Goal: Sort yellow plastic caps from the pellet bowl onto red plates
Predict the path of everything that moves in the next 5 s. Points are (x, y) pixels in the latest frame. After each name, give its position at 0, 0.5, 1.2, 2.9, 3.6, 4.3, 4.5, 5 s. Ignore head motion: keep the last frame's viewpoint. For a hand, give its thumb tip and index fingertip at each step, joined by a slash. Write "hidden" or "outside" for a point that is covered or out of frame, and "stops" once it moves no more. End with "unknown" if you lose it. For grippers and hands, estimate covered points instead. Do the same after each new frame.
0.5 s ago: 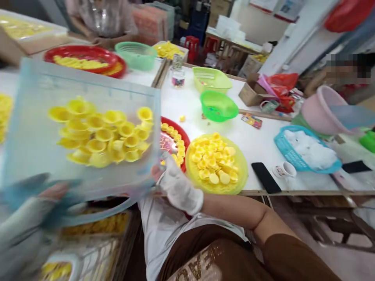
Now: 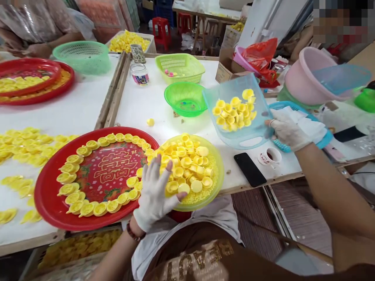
translucent blue cutting board: (239, 112) (233, 117) (225, 124) stops
small heap of yellow caps: (236, 112) (229, 117) (221, 123) stops
yellow plastic cap: hidden hidden hidden hidden hidden (161, 184) (173, 179) (169, 182)
left hand: (180, 187)/(169, 161) (192, 180)/(187, 156) (187, 178)/(188, 156) (186, 182)/(188, 180) (176, 186)/(174, 185) (166, 191)/(165, 182) (169, 190)/(168, 181) (173, 187)/(171, 179)

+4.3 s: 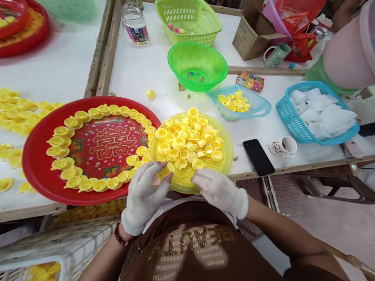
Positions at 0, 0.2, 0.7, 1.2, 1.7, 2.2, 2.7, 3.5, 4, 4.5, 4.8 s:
yellow plastic cap: (165, 171) (179, 166) (174, 168) (193, 159) (193, 159) (152, 161) (120, 166) stops
left hand: (170, 175)/(168, 166) (173, 174)/(171, 165) (177, 171)/(174, 163) (197, 170)/(192, 154) (196, 170)/(193, 154) (152, 167)/(151, 156) (122, 167)/(121, 161) (188, 174)/(187, 167) stops
right hand: (200, 179)/(192, 180) (187, 187)/(184, 182) (184, 166)/(194, 174) (211, 133)/(206, 150) (214, 133)/(208, 149) (191, 169)/(194, 172) (186, 184)/(188, 182) (202, 141)/(199, 158) (206, 141)/(204, 157) (193, 165)/(193, 164) (191, 169)/(192, 165)

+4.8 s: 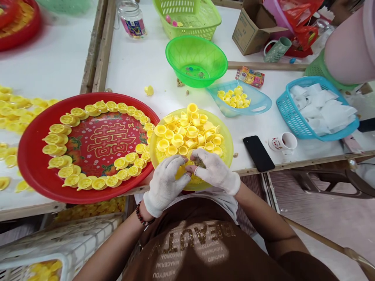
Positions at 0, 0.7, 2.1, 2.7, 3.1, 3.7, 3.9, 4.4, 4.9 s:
yellow plastic cap: (189, 165) (104, 166) (108, 167) stops
yellow plastic cap: hidden hidden (179, 163) (184, 163) (185, 164) (90, 165) (93, 169) stops
yellow plastic cap: hidden hidden hidden hidden hidden hidden hidden (166, 147) (182, 163)
left hand: (188, 170)/(186, 162) (101, 169)/(102, 162) (178, 168)/(174, 154) (184, 169)/(183, 154) (186, 169)/(183, 153) (90, 167)/(96, 159) (93, 174)/(99, 166) (170, 152)/(166, 146) (182, 168)/(179, 163)
right hand: (191, 165)/(192, 162) (182, 182)/(182, 179) (193, 129)/(190, 145) (196, 136)/(195, 148) (194, 140)/(194, 150) (178, 178)/(176, 176) (177, 180)/(177, 174) (175, 177)/(184, 179) (192, 131)/(189, 149)

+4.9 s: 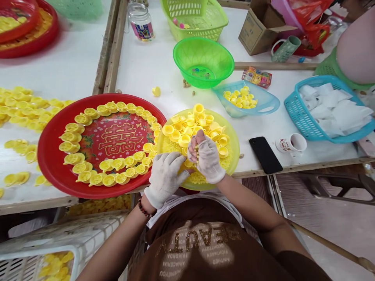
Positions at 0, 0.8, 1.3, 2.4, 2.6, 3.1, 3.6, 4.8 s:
yellow plastic cap: (188, 162) (182, 159) (113, 149) (150, 140) stops
yellow plastic cap: hidden hidden hidden (188, 156) (190, 161) (190, 161) (143, 131) (149, 131)
left hand: (189, 167)/(185, 162) (181, 167)/(176, 159) (115, 154)/(107, 148) (188, 160)/(184, 156) (188, 166)/(184, 162) (189, 166)/(186, 160) (144, 133)/(142, 132) (191, 167)/(191, 159)
right hand: (199, 130)/(196, 148) (193, 163)/(197, 169) (183, 178)/(183, 178) (207, 131)/(203, 147) (203, 129)/(199, 142) (204, 143)/(207, 153) (190, 181)/(192, 179) (209, 131)/(201, 149)

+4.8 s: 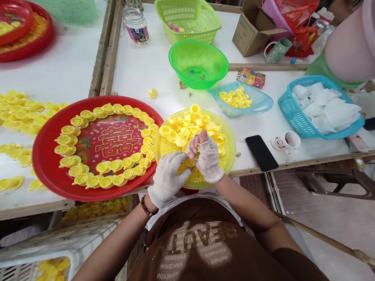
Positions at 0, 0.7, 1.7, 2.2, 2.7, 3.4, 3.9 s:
yellow plastic cap: (190, 162) (191, 161) (140, 125) stops
yellow plastic cap: hidden hidden hidden (161, 134) (192, 163) (187, 161) (185, 160)
left hand: (189, 166)/(188, 159) (189, 166)/(189, 158) (137, 129)/(141, 125) (164, 140)/(164, 133) (192, 166)/(190, 161) (185, 164)/(184, 159) (184, 164)/(181, 158)
right hand: (205, 130)/(198, 148) (210, 129)/(201, 147) (186, 182)/(190, 179) (182, 170)/(193, 177) (202, 133)/(198, 149) (187, 163)/(192, 158) (196, 157)/(191, 157)

